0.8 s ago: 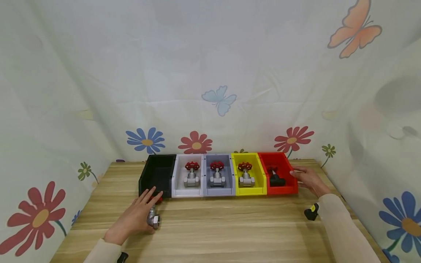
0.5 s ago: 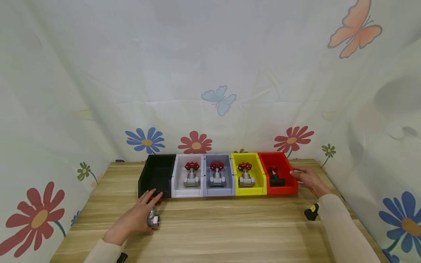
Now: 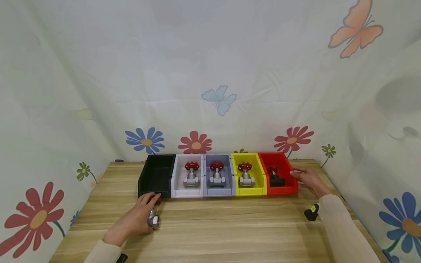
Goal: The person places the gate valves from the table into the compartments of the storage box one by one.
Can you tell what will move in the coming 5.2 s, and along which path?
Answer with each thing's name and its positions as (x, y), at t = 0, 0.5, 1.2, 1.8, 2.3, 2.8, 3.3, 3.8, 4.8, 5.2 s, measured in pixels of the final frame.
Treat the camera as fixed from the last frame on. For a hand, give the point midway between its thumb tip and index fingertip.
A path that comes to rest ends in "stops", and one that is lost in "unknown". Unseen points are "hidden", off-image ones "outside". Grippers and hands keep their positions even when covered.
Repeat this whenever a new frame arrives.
silver gate valve with red handwheel: (152, 215) (152, 214) (152, 215) (151, 210) (151, 202) (152, 193) (152, 186) (154, 181) (159, 176) (160, 176)
left hand: (155, 209) (155, 209) (154, 210) (154, 207) (154, 199) (155, 191) (154, 183) (156, 177) (161, 171) (161, 172)

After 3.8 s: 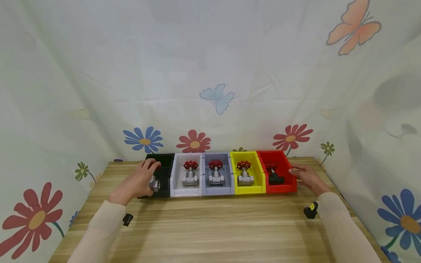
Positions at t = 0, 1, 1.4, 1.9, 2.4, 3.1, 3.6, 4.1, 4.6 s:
left hand: (155, 176) (160, 171) (160, 171) (161, 172) (161, 172) (161, 171) (162, 171) (161, 174) (161, 175)

